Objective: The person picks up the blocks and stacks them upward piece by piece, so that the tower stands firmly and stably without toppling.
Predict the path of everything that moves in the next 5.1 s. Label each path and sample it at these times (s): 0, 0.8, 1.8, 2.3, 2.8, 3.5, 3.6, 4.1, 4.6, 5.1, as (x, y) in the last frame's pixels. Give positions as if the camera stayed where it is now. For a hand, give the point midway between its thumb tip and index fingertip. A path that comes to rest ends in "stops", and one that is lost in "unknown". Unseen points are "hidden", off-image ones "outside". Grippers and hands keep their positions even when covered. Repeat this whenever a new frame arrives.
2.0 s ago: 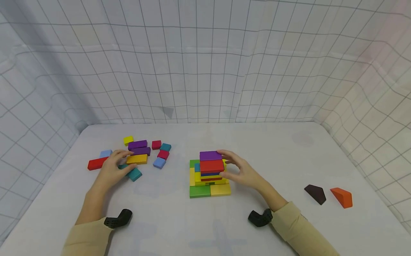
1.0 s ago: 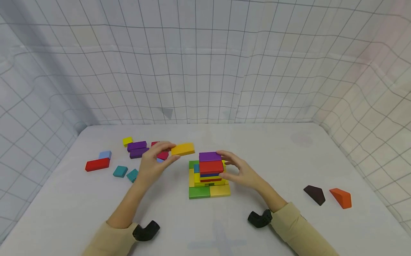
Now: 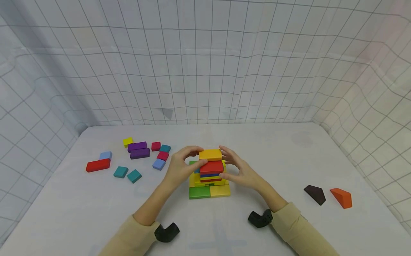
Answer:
long red block: (98, 165) (98, 165) (98, 163) (167, 152) (205, 166) (211, 165) stops
left hand: (199, 156) (153, 145) (91, 163) (156, 156) (195, 168) (202, 168) (202, 168) (204, 168) (167, 155) (154, 165)

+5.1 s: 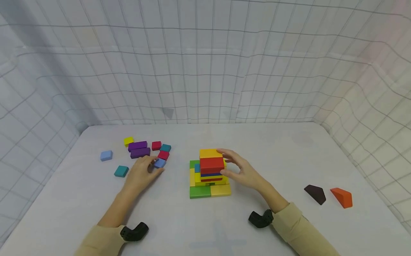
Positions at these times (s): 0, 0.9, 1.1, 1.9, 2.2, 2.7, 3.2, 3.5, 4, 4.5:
light blue square block: (160, 163) (202, 151) stops
crimson square block: (163, 155) (163, 155) (163, 155) (163, 155) (163, 156) (164, 157) (183, 141) (209, 141) (216, 148) (216, 150)
left hand: (154, 164) (195, 152) (197, 152) (177, 146) (162, 156) (158, 158) (177, 143) (201, 143) (210, 150) (209, 151)

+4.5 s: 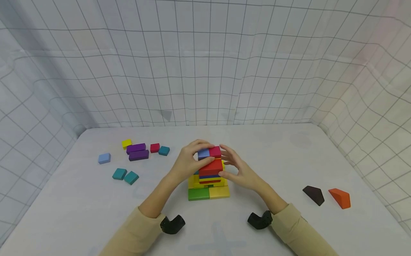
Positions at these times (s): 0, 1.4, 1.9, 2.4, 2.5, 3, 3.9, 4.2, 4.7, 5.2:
teal square block: (164, 151) (164, 151) (175, 147) (198, 164) (199, 164) (204, 163) stops
left hand: (208, 153) (159, 151) (170, 150) (193, 167) (195, 168) (199, 168) (199, 165) (175, 147) (151, 148) (154, 146)

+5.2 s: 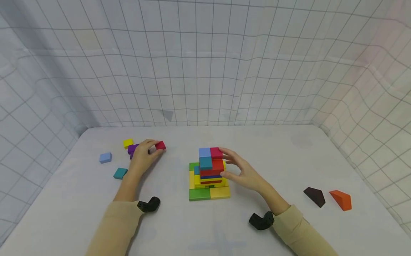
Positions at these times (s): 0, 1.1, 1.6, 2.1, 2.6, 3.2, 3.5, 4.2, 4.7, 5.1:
crimson square block: (161, 146) (219, 161) stops
left hand: (155, 146) (212, 165) (212, 166) (212, 166) (202, 159) (195, 158) (154, 161) (116, 175) (115, 177) (116, 170)

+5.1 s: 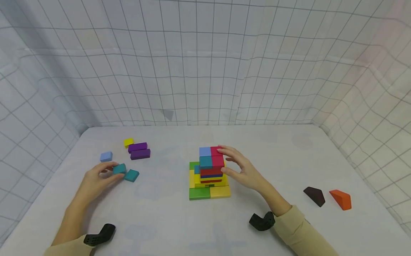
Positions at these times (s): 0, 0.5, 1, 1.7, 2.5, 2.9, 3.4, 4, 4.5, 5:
teal square block: (119, 169) (174, 149) (203, 148) stops
teal square block: (132, 175) (132, 175) (132, 175) (132, 175) (132, 175) (132, 175) (134, 175) (176, 145) (216, 142) (218, 147)
left hand: (116, 169) (168, 151) (197, 148) (201, 150) (144, 164) (129, 176) (130, 175) (170, 146) (210, 143) (212, 148)

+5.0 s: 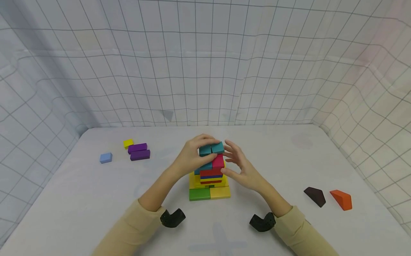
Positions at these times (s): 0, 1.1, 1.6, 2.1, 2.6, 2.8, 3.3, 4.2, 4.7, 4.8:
light blue square block: (106, 158) (106, 158) (106, 158) (106, 158) (106, 155) (120, 145) (186, 155) (206, 160) stops
left hand: (212, 149) (207, 151) (185, 140) (108, 152) (101, 154) (114, 147) (179, 158) (201, 164) stops

